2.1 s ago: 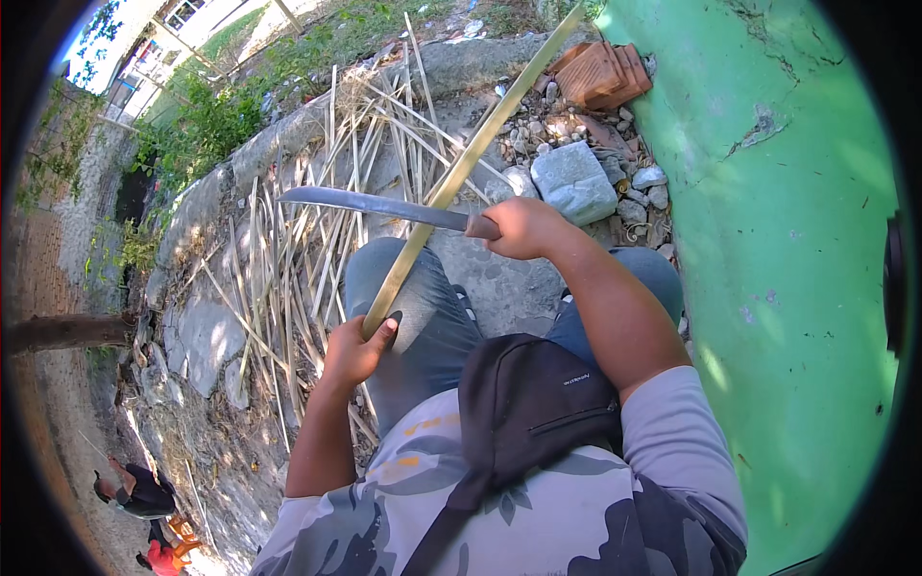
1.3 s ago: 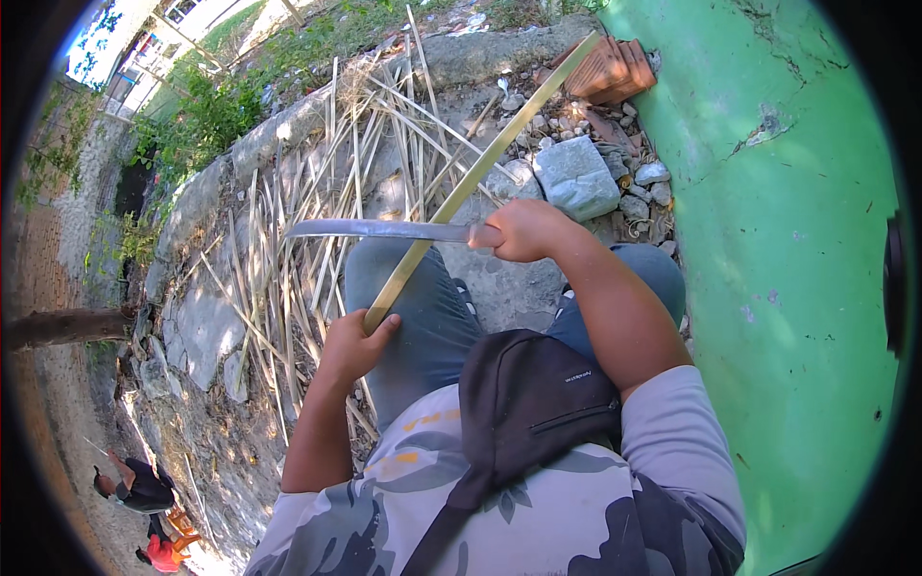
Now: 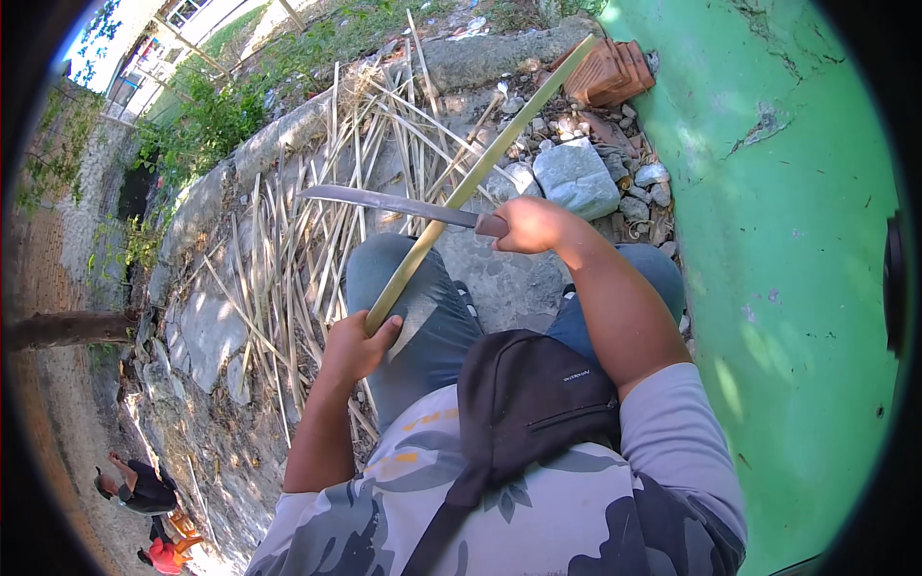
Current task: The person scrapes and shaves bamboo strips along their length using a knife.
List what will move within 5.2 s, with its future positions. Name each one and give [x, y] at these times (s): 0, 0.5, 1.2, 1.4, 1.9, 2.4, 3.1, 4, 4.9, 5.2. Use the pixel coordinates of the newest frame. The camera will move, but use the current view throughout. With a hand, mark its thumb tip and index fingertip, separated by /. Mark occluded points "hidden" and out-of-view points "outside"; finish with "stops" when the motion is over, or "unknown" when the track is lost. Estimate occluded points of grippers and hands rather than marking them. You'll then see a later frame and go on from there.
long bamboo strip: [465, 187] [466, 189] [467, 190] [464, 187] [459, 187] [459, 190] [460, 186] [471, 198] [463, 208] [473, 197]
machete with brown handle: [411, 206] [414, 207] [405, 230] [417, 191] [413, 196] [391, 252] [397, 228] [448, 172] [425, 206] [420, 206]
right hand: [499, 248]/[500, 235] [497, 251]/[496, 239] [504, 258]/[498, 247] [511, 244]/[506, 233] [501, 248]/[506, 234] [491, 272]/[492, 255] [497, 254]/[501, 238] [519, 235]/[525, 223] [512, 253]/[524, 233] [510, 249]/[524, 223]

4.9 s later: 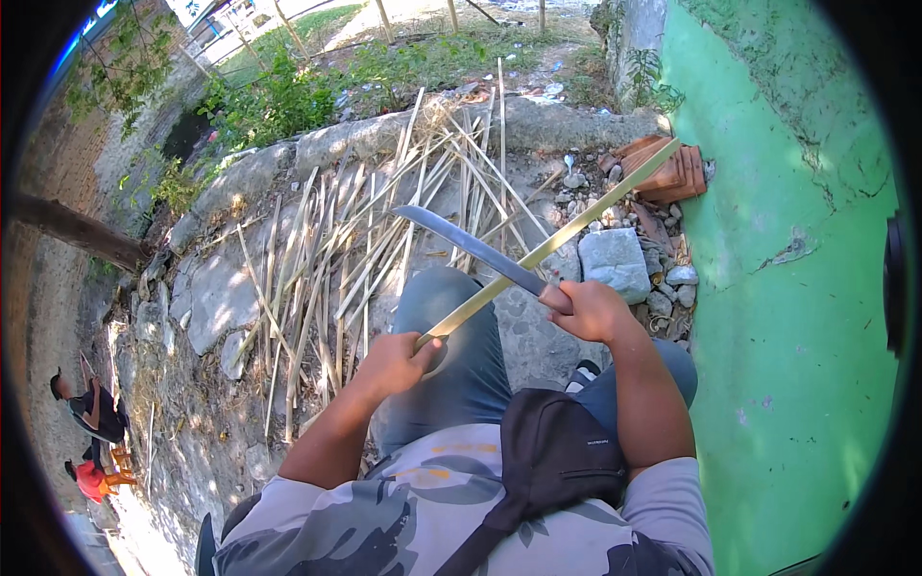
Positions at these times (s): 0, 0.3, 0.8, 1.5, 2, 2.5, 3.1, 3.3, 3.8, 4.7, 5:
long bamboo strip: [521, 266] [533, 259] [537, 271] [547, 262] [546, 249] [554, 258] [545, 245] [541, 241] [523, 224] [531, 219] [513, 209]
machete with brown handle: [487, 253] [483, 253] [495, 268] [500, 267] [529, 229] [578, 209] [554, 190] [482, 234] [503, 211] [450, 283] [484, 220]
left hand: [438, 343]/[421, 353] [441, 348]/[422, 357] [434, 351]/[420, 362] [425, 351]/[414, 364] [430, 355]/[417, 359] [428, 354]/[417, 356] [426, 357]/[418, 359] [422, 354]/[417, 359] [424, 347]/[417, 356] stops
right hand: [552, 318]/[567, 303] [554, 314]/[571, 294] [568, 320]/[591, 307] [589, 319]/[599, 311] [596, 302]/[607, 297] [620, 290]/[625, 284] [609, 268]/[616, 263] [568, 287]/[577, 280] [568, 283]/[576, 280] [546, 305]/[548, 298] [560, 284]/[565, 279]

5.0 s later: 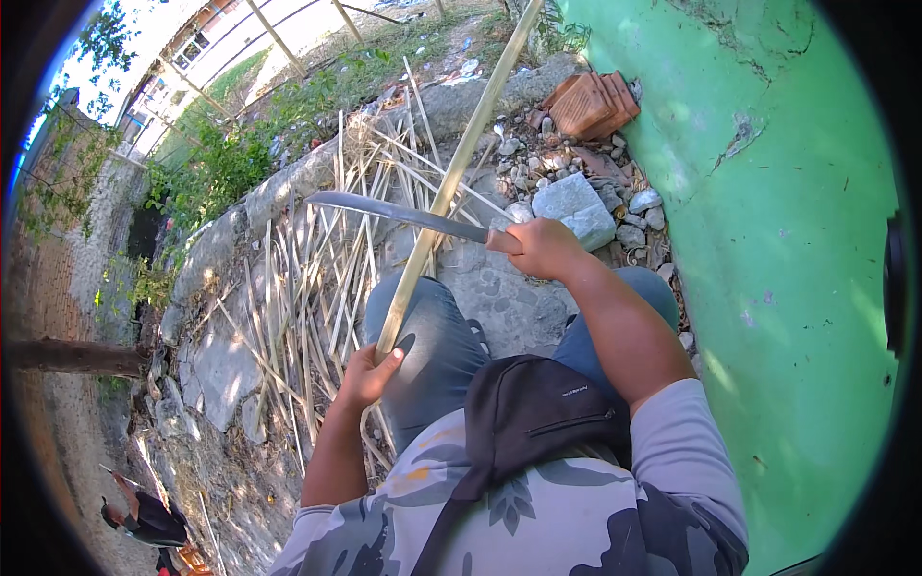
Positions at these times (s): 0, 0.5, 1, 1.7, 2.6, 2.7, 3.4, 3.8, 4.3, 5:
long bamboo strip: [444, 197] [445, 203] [453, 213] [447, 210] [459, 217] [460, 216] [464, 223] [466, 218] [458, 198] [454, 199]
machete with brown handle: [419, 217] [426, 182] [427, 216] [432, 216] [410, 288] [406, 303] [408, 301] [475, 156] [688, 255] [657, 424]
left hand: [401, 352]/[398, 355] [406, 361]/[407, 367] [407, 352]/[406, 367] [406, 348]/[405, 366] [414, 350]/[411, 365] [415, 351]/[412, 365] [421, 357]/[417, 365] [418, 354]/[417, 362] [409, 352]/[403, 364] [403, 343]/[401, 356]
right hand: [512, 252]/[516, 245] [513, 229]/[528, 232] [515, 250]/[519, 246] [524, 255]/[525, 251] [509, 279]/[510, 269] [507, 285]/[506, 276] [506, 284]/[506, 275] [536, 221]/[548, 215] [693, 338]/[706, 340] [633, 477]/[645, 478]

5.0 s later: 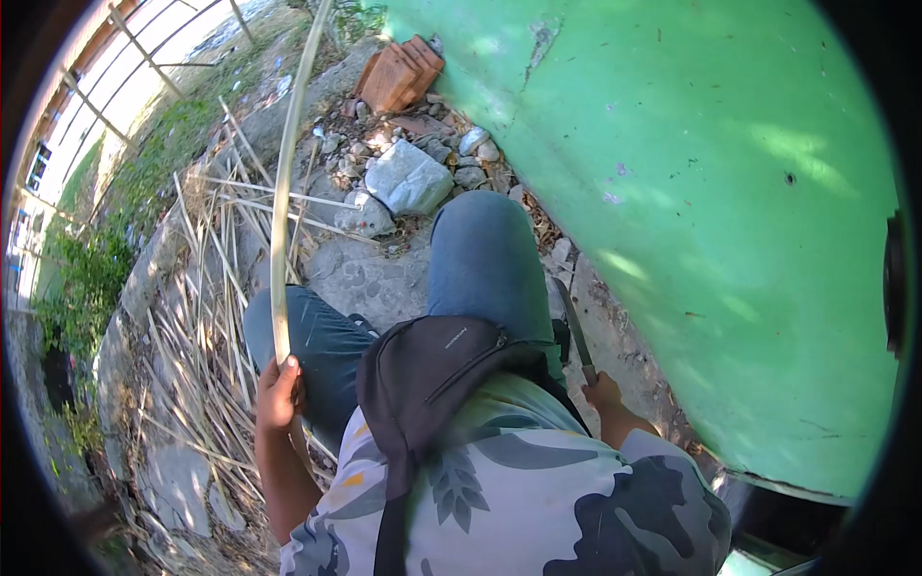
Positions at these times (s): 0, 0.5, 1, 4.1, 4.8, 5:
long bamboo strip: [281, 202] [281, 238] [287, 249] [283, 251] [287, 243] [285, 243]
right hand: [581, 387]/[594, 384] [613, 404]/[612, 397] [605, 445]/[591, 428] [780, 64]/[808, 88] [563, 371]/[575, 373] [543, 372]/[555, 368]

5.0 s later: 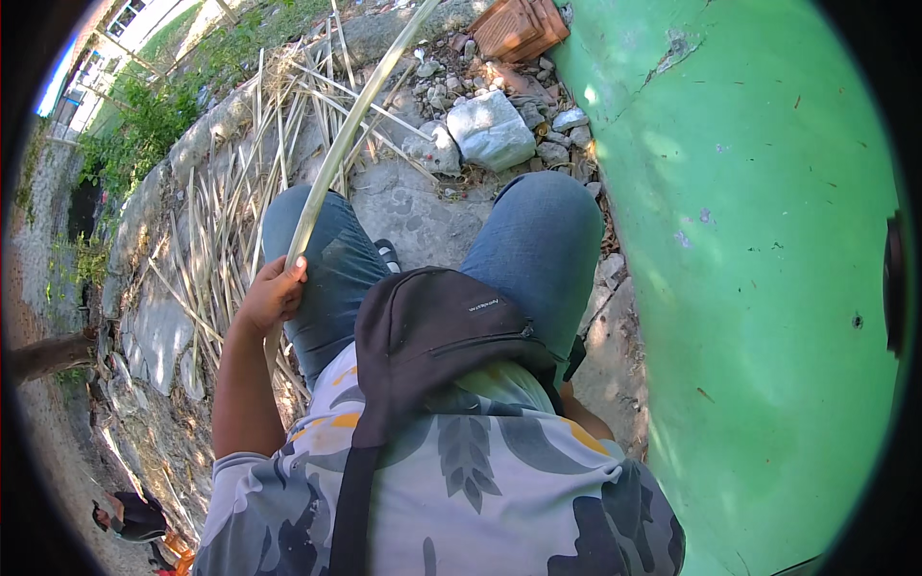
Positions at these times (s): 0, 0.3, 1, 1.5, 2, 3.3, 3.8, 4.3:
long bamboo strip: [340, 147] [348, 142] [365, 129] [378, 122] [366, 94] [354, 128] [370, 143] [375, 142]
machete with brown handle: hidden hidden hidden [657, 305] outside [342, 150] [335, 168] [330, 170]
left hand: [303, 253]/[301, 277] [305, 252]/[300, 275] [306, 255]/[305, 281] [315, 264]/[318, 284] [309, 260]/[313, 279] [328, 260]/[326, 260] [339, 266]/[332, 265] [338, 268]/[331, 272]
right hand: [542, 374]/[556, 375] [547, 376]/[563, 377] [564, 393]/[576, 393] [637, 379]/[650, 380] [593, 134]/[607, 129] [433, 179]/[439, 166] [426, 186]/[431, 176] [418, 183]/[424, 172]

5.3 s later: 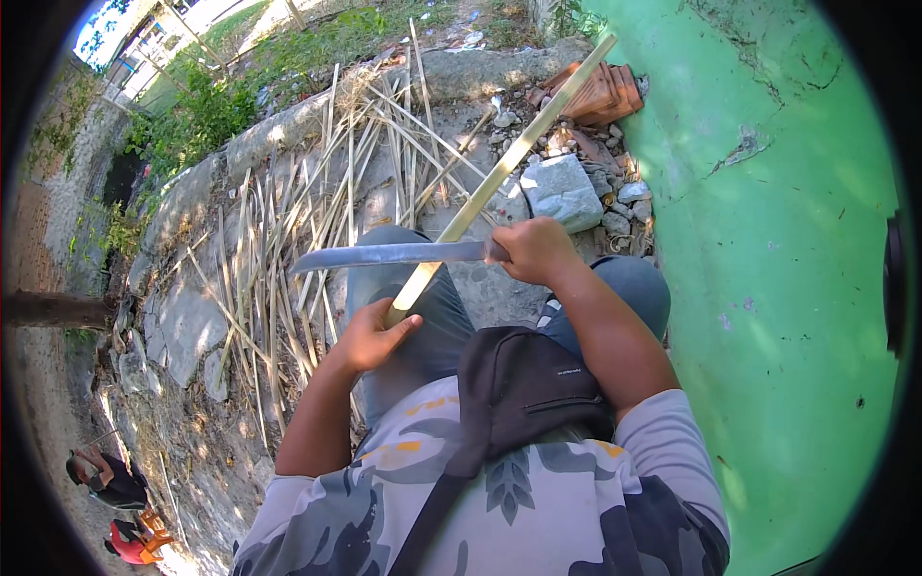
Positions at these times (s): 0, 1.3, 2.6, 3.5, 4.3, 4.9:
machete with brown handle: [403, 253] [440, 186] [428, 210] [454, 162] [435, 194] [454, 163]
right hand: [505, 253]/[509, 244] [522, 219]/[535, 220] [523, 237]/[528, 230] [530, 215]/[539, 215] [527, 229]/[530, 221] [535, 217]/[542, 210]

